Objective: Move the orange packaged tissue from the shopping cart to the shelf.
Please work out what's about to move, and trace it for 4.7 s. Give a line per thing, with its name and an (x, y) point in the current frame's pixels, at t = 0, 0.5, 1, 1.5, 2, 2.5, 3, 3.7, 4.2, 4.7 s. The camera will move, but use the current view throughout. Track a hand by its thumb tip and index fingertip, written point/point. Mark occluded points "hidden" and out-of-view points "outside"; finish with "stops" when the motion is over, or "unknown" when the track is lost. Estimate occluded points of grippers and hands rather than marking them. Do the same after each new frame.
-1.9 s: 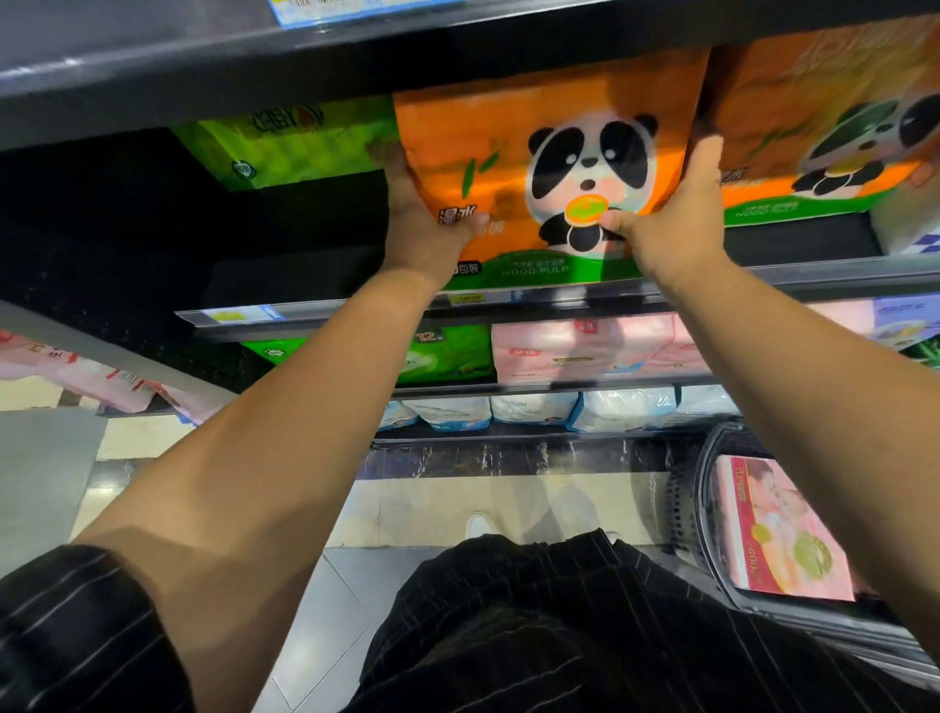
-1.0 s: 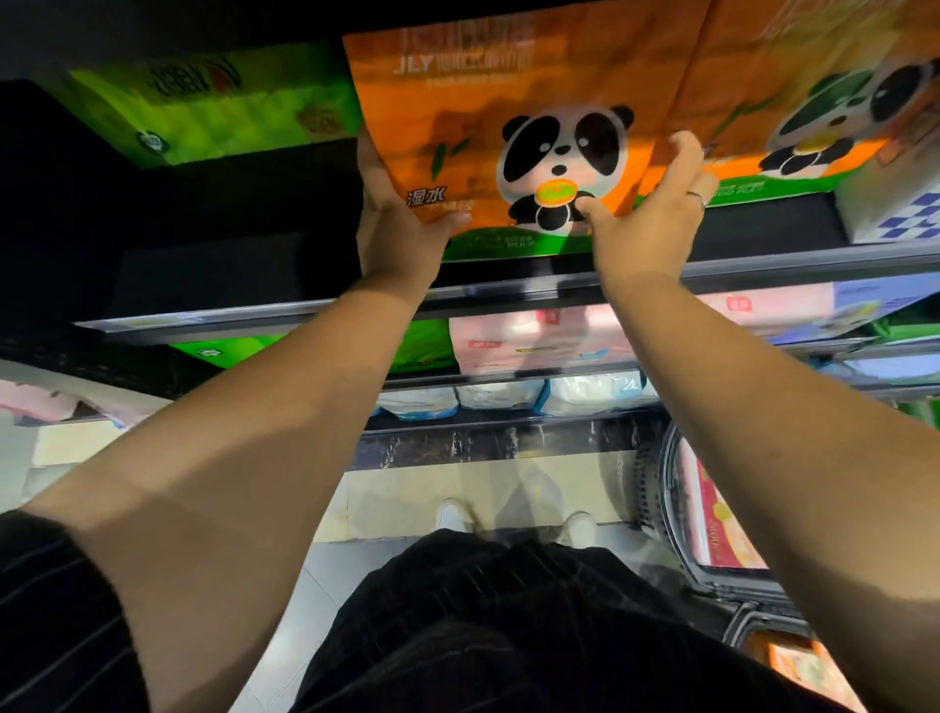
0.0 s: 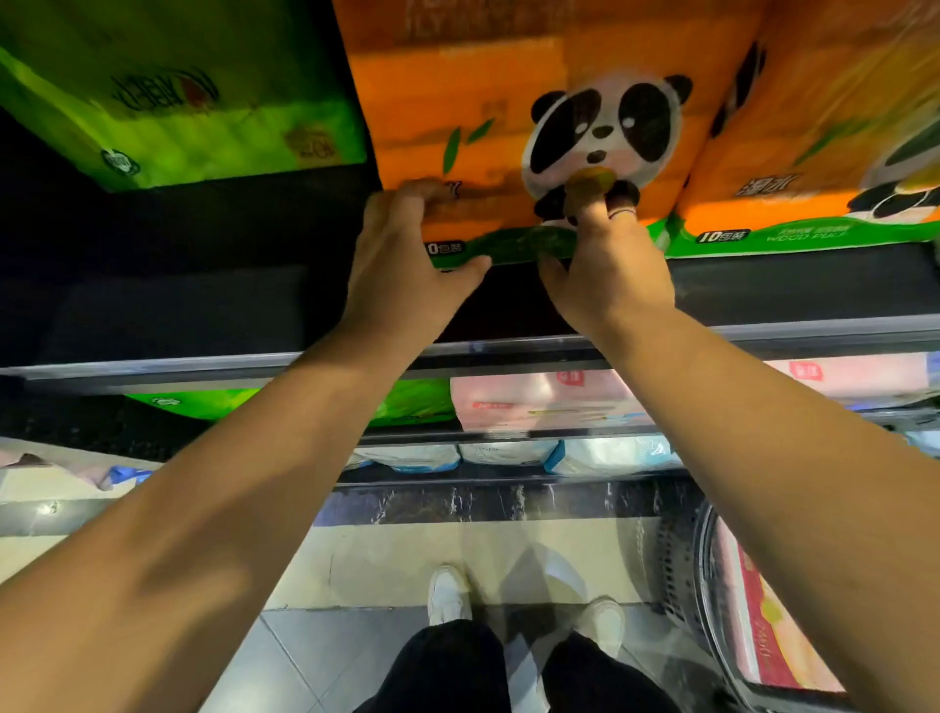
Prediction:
orange panda tissue pack: (536, 110) (530, 87) (528, 46) (527, 16) outside outside (507, 39) (513, 76) stops
left hand: (478, 251)/(437, 194) (476, 234)/(450, 157) (465, 213)/(452, 135) (470, 206)/(460, 109) (470, 182)/(455, 94) (473, 180)/(465, 87) (476, 197)/(457, 106) (658, 503)/(684, 366) outside outside
right hand: (552, 251)/(576, 182) (560, 209)/(554, 163) (549, 194)/(559, 143) (537, 179)/(558, 118) (531, 178)/(549, 102) (522, 169)/(541, 93) (530, 191)/(559, 130) (781, 519)/(838, 423) outside outside

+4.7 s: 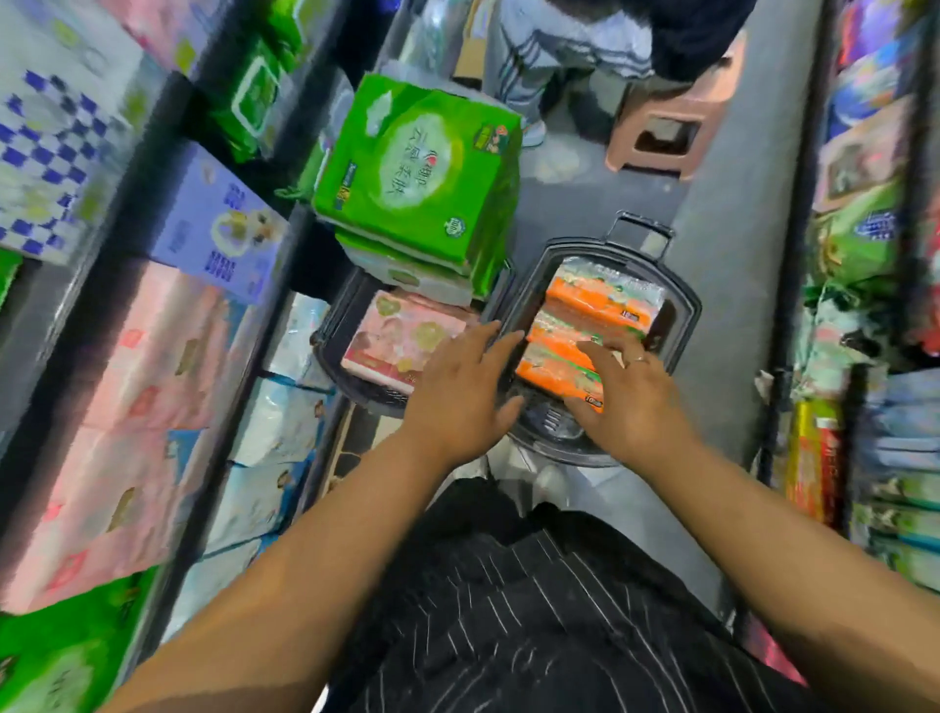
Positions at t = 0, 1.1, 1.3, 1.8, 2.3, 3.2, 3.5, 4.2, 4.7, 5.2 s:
orange panda tissue pack: (558, 378) (566, 381) (559, 382) (567, 386) (562, 349) (486, 400) (379, 498) (139, 640) outside outside
left hand: (521, 398)/(510, 337) (538, 386)/(560, 352) (529, 379)/(551, 352) (534, 376)/(569, 348) (522, 358)/(551, 307) (406, 389)/(377, 332) (286, 497)/(261, 458) outside outside outside
right hand: (569, 399)/(588, 346) (569, 407)/(598, 369) (575, 412)/(594, 375) (575, 422)/(605, 388) (582, 390)/(613, 345) (539, 349)/(528, 274) (420, 405)/(408, 313) (208, 604)/(217, 477) outside outside

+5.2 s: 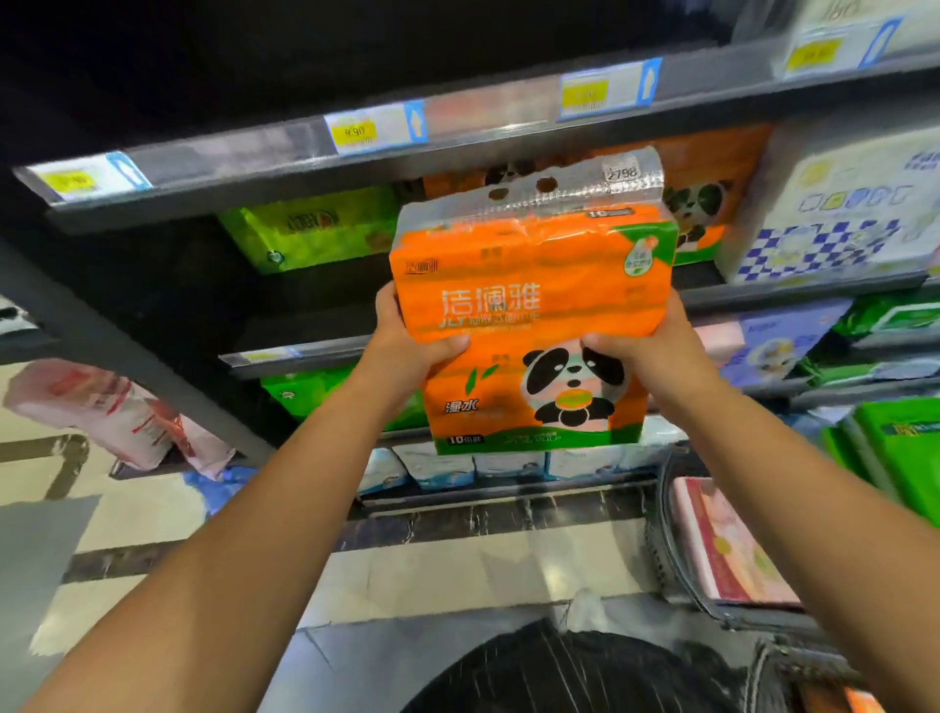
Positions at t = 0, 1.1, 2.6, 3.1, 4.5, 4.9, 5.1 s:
orange panda tissue pack: (532, 316) (502, 234) (496, 251) (495, 249) (498, 233) stops
left hand: (465, 335)/(410, 280) (465, 261)/(386, 189) (451, 265)/(407, 243) (447, 252)/(412, 234) (449, 287)/(446, 230) (446, 275)/(448, 222) (442, 275)/(446, 223)
right hand: (585, 331)/(629, 275) (587, 234)/(637, 158) (547, 267)/(571, 236) (543, 268)/(555, 251) (502, 285)/(495, 247) (488, 276)/(494, 234) (488, 281)/(492, 233)

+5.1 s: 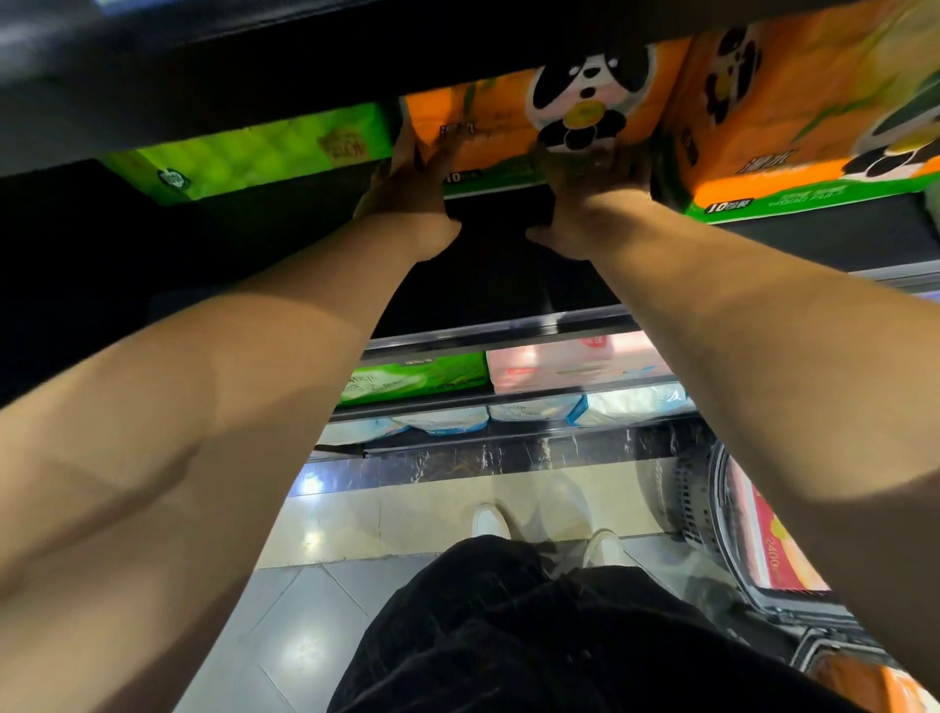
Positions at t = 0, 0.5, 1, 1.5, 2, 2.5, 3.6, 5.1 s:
orange panda tissue pack: (543, 115) (543, 81) stops
left hand: (453, 223)/(459, 122) (493, 261)/(490, 183) (705, 462)/(748, 366) outside outside outside (881, 711)/outside outside
right hand: (528, 228)/(538, 137) (579, 270)/(611, 197) (796, 506)/(877, 440) outside outside outside outside outside

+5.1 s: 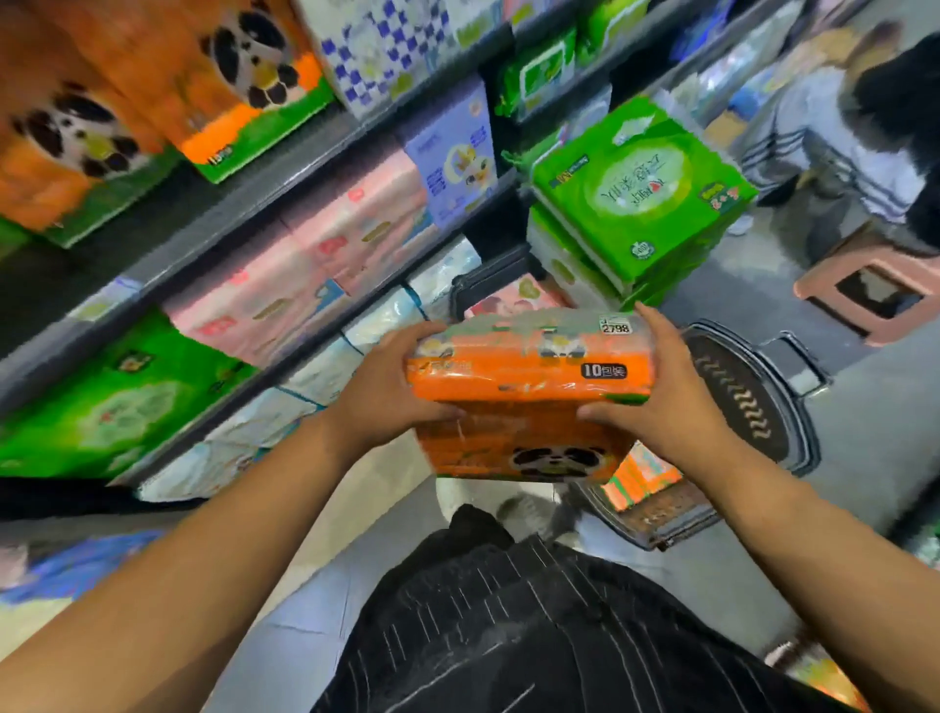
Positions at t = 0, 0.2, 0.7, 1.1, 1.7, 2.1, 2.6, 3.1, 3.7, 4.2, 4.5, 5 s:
orange panda tissue pack: (529, 394) (450, 384) (148, 293) outside outside outside outside (6, 152) (6, 157) (35, 158) (38, 156) (1, 147)
left hand: (463, 413)/(447, 322) (382, 406)/(350, 324) (118, 340)/(21, 256) outside outside outside outside outside outside (46, 210)/outside (56, 218)/outside (81, 242)/(37, 202)
right hand: (573, 410)/(614, 307) (499, 381)/(523, 278) (237, 261)/(228, 157) (80, 237)/outside (92, 186)/(47, 89) (79, 158)/(41, 62) (55, 128)/(80, 66) (90, 139)/(119, 105) (112, 161)/(126, 121) (141, 208)/(128, 168) (147, 211)/(129, 166) (157, 213)/(146, 170)

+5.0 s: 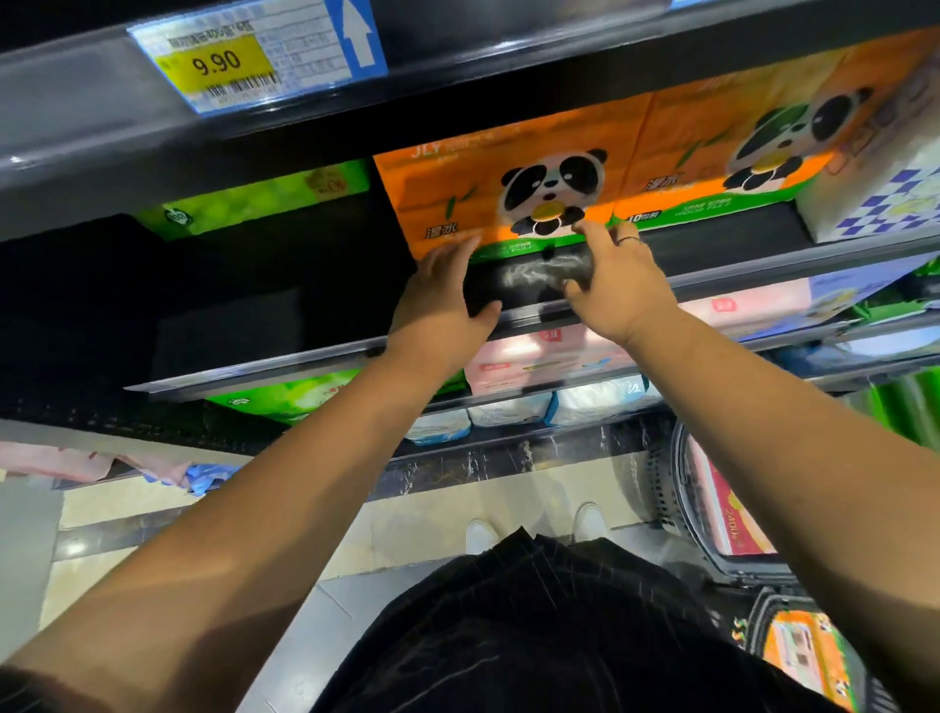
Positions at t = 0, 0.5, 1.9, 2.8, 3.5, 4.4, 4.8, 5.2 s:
orange panda tissue pack: (808, 659) (808, 659) (808, 659) (798, 666) (798, 664) (843, 694) (845, 694) (856, 687)
left hand: (502, 298)/(478, 228) (683, 410)/(707, 331) outside (751, 650)/(772, 612) (744, 646)/(774, 619) (791, 670)/(833, 669) (811, 663)/(844, 665) (827, 651)/(876, 660)
right hand: (572, 280)/(583, 224) (744, 432)/(787, 390) outside (759, 680)/(800, 711) (762, 677)/(804, 712) (854, 710)/outside (803, 712)/(859, 709) outside

